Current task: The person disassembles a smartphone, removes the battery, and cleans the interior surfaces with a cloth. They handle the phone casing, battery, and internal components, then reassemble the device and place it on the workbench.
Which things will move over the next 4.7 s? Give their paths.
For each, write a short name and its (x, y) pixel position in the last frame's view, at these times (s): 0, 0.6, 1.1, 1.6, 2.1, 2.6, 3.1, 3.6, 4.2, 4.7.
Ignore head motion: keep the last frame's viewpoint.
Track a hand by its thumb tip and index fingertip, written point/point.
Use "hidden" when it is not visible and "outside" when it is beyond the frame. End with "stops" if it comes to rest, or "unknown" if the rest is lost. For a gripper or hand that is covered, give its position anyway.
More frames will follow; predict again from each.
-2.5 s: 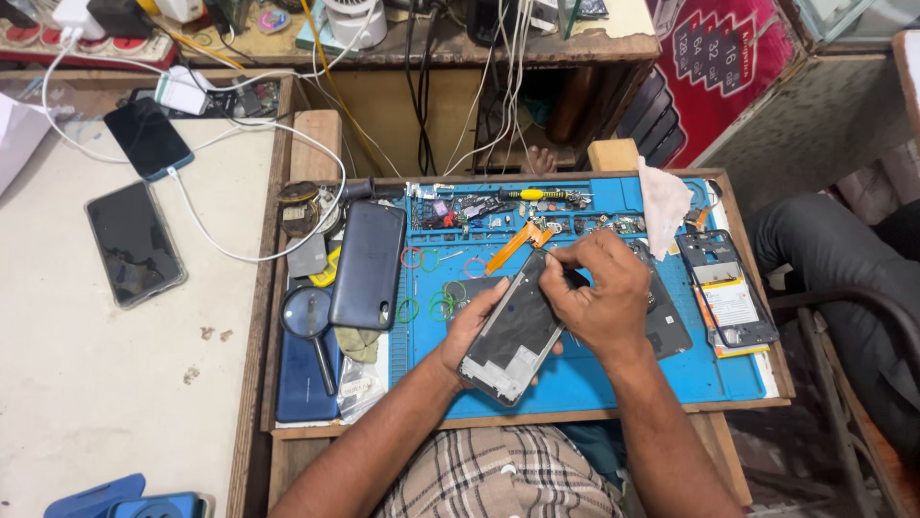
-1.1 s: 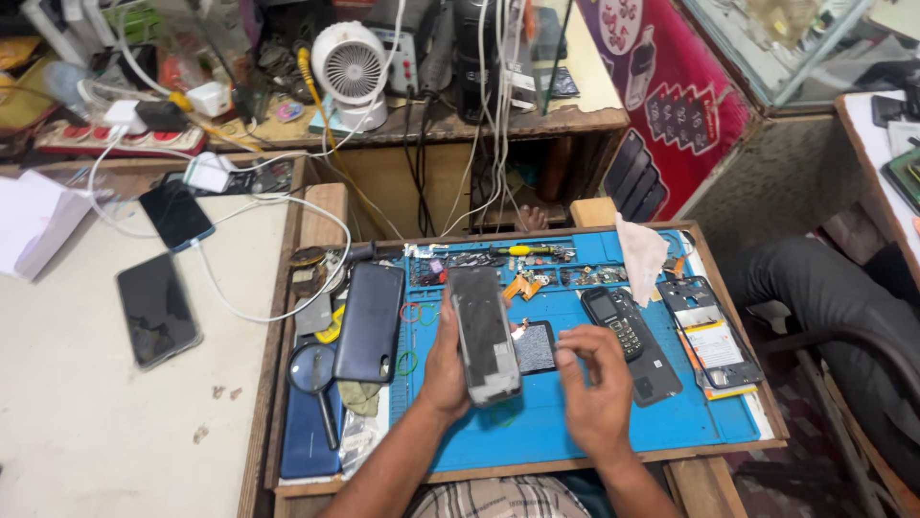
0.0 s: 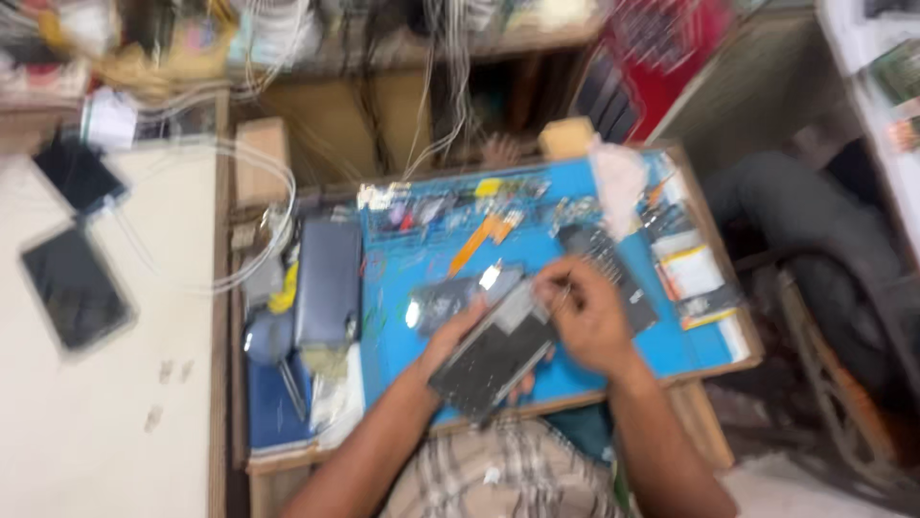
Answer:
opened smartphone chassis: (496, 350) (493, 323) (487, 326) (479, 276) (474, 333) (484, 302) (487, 299) (490, 329) (492, 321) (471, 309)
left hand: (480, 282)/(547, 308) (475, 276)/(525, 290) (468, 281)/(506, 295) (455, 246)/(490, 264) (447, 291)/(490, 301) (463, 270)/(502, 290) (468, 272)/(501, 290) (475, 278)/(508, 303) (468, 271)/(517, 286) (442, 267)/(495, 269)
right hand: (539, 286)/(541, 280) (520, 253)/(526, 255) (495, 278)/(504, 277) (437, 343)/(441, 335) (481, 318)/(485, 314) (431, 365)/(430, 356) (436, 355)/(441, 346) (481, 307)/(491, 301) (519, 278)/(521, 273) (519, 284)/(524, 277)

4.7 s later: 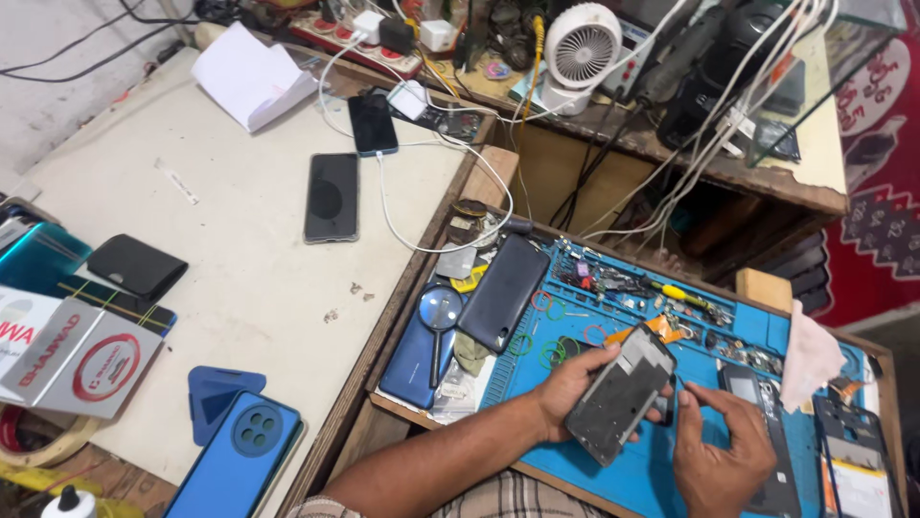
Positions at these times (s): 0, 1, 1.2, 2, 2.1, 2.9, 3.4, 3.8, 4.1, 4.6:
opened smartphone chassis: (621, 394) (625, 406) (635, 407) (621, 395) (621, 396) (627, 423) (637, 413) stops
left hand: (613, 344)/(660, 372) (585, 322)/(663, 348) (599, 321)/(668, 353) (583, 312)/(662, 333) (584, 313)/(662, 334) (608, 332)/(661, 358) (600, 329)/(668, 357) (599, 328)/(669, 355) (604, 333)/(674, 357) (606, 331)/(679, 352)
right hand: (687, 395)/(695, 393) (702, 397)/(711, 377) (702, 398)/(705, 382) (708, 402)/(713, 394) (709, 401)/(715, 393) (627, 361)/(634, 358) (675, 357)/(683, 360) (677, 359)/(686, 361) (666, 359)/(677, 364) (655, 359)/(664, 362)

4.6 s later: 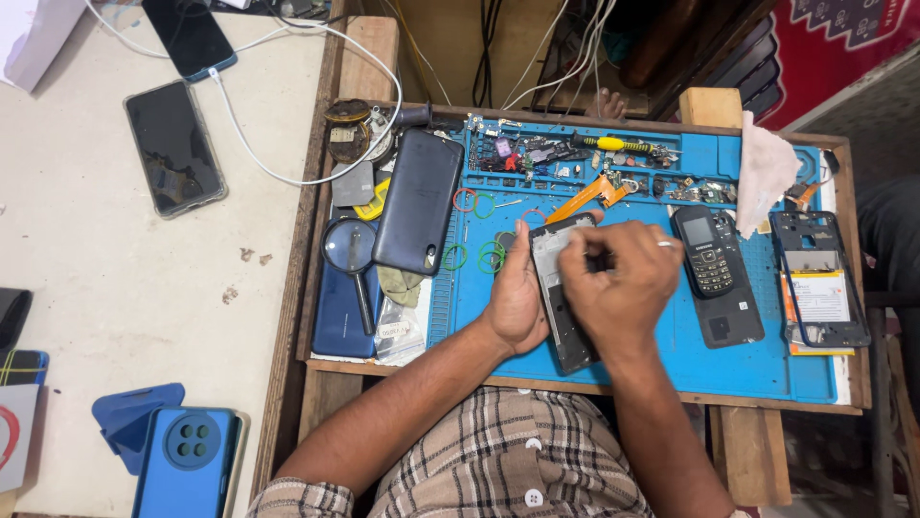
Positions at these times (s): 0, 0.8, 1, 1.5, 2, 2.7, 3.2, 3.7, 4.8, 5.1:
opened smartphone chassis: (563, 295) (562, 283) (555, 294) (556, 277) (613, 305) (589, 335) (574, 267) (567, 262) (556, 255) (557, 257)
left hand: (516, 220)/(596, 219) (511, 221)/(590, 220) (504, 217)/(590, 218) (481, 215)/(556, 196) (541, 229)/(599, 230) (588, 285)/(637, 314) (542, 220)/(609, 245) (538, 227)/(603, 233) (518, 219)/(590, 231) (521, 219)/(592, 229)
right hand: (570, 238)/(580, 239) (536, 253)/(545, 245) (566, 241)/(576, 234) (621, 287)/(625, 282) (685, 284)/(688, 279) (671, 275)/(670, 268) (682, 258)/(686, 251) (665, 266)/(670, 253) (646, 271)/(647, 254) (647, 273)/(648, 256)

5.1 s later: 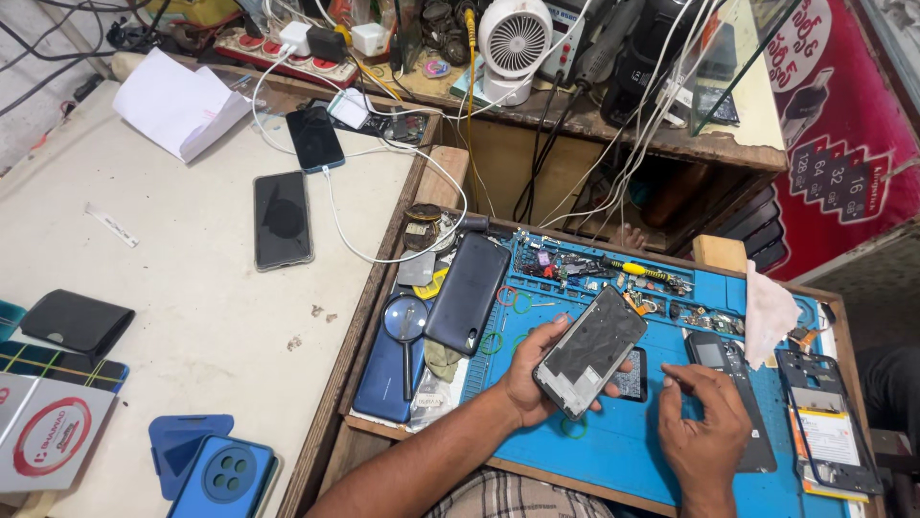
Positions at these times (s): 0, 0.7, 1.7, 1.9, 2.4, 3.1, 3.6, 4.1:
opened smartphone chassis: (589, 351) (591, 353) (597, 353) (604, 353) (609, 351) (596, 369) (603, 371) (619, 364)
left hand: (560, 312)/(622, 332) (562, 321)/(621, 332) (567, 321)/(621, 334) (575, 321)/(614, 336) (583, 327)/(611, 349) (586, 330)/(630, 354) (585, 337)/(638, 357) (587, 336)/(643, 345)
right hand: (671, 380)/(672, 364) (676, 375)/(678, 367) (679, 366)/(682, 361) (587, 369)/(592, 358) (563, 376)/(574, 373) (625, 344)/(637, 347) (670, 326)/(679, 329) (696, 337)/(705, 336)

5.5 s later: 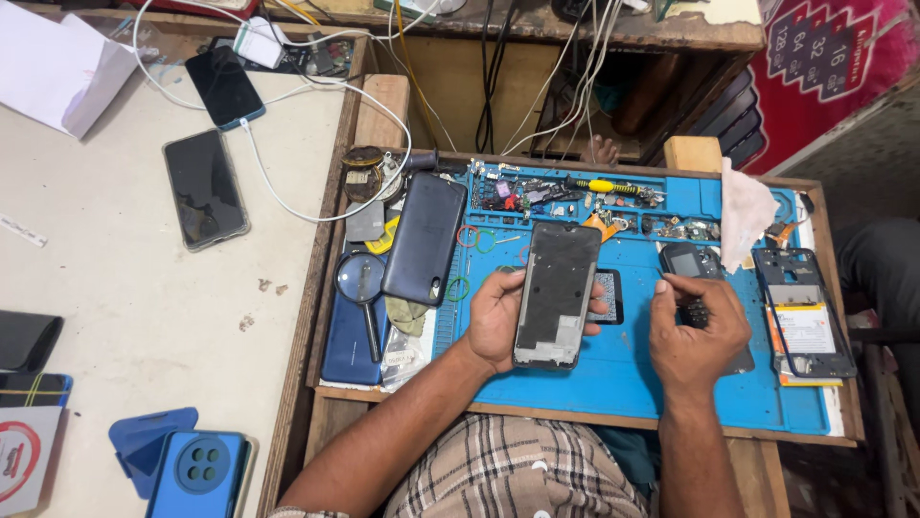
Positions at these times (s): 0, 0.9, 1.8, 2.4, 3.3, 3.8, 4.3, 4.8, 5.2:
opened smartphone chassis: (556, 295) (549, 293) (553, 271) (548, 189) (583, 300) (580, 310) (580, 315) (474, 223) (436, 205)
black display panel with label: (605, 296) (605, 296) (605, 296) (605, 296) (605, 296) (605, 296) (605, 296) (548, 294) (580, 275)
left hand: (523, 268)/(592, 269) (484, 245)/(583, 260) (523, 239)/(578, 240) (545, 225)/(530, 170) (604, 351)/(608, 282) (596, 357)/(604, 295) (585, 363)/(600, 296) (495, 267)/(479, 185) (461, 244)/(432, 158)
right hand: (666, 285)/(671, 279) (661, 287)/(668, 280) (649, 287)/(653, 277) (613, 292)/(610, 272) (680, 275)/(674, 263) (651, 282)/(639, 269) (616, 271)/(612, 259) (558, 348)/(550, 318) (550, 329)/(542, 303)

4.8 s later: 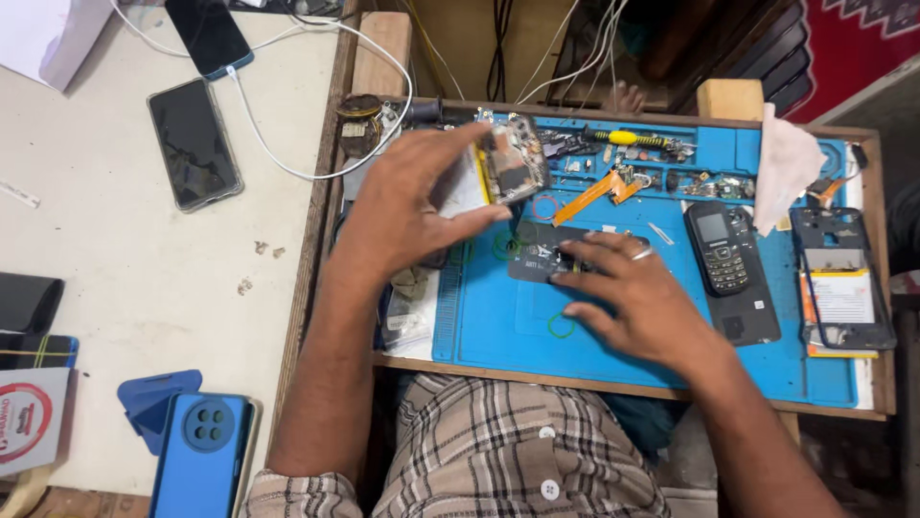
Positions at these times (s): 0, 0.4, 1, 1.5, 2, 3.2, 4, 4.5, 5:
opened smartphone chassis: (477, 176) (433, 155) (421, 151) (421, 155) (444, 157) (518, 211) (555, 242) (573, 316) (565, 309)
black display panel with label: (558, 255) (596, 233) (613, 230) stops
orange flex cable: (595, 193) (614, 182) stops
bunch of green rubber bands: (507, 245) (507, 245) (509, 230) (482, 206) hidden hidden (528, 178) stops
left hand: (501, 224)/(483, 130) (463, 199)/(427, 100) (455, 203)/(410, 92) (454, 204)/(406, 91) (471, 209)/(431, 101) (478, 163)/(555, 171) (531, 195)/(586, 211) (592, 293)/(622, 294) (586, 271)/(612, 276)
right hand: (571, 310)/(562, 278) (562, 290)/(554, 262) (520, 246)/(531, 235) (485, 253)/(482, 244) (512, 210)/(501, 195) (597, 215)/(595, 199) (657, 310)/(649, 286) (689, 268)/(688, 249) (683, 241)/(676, 203)

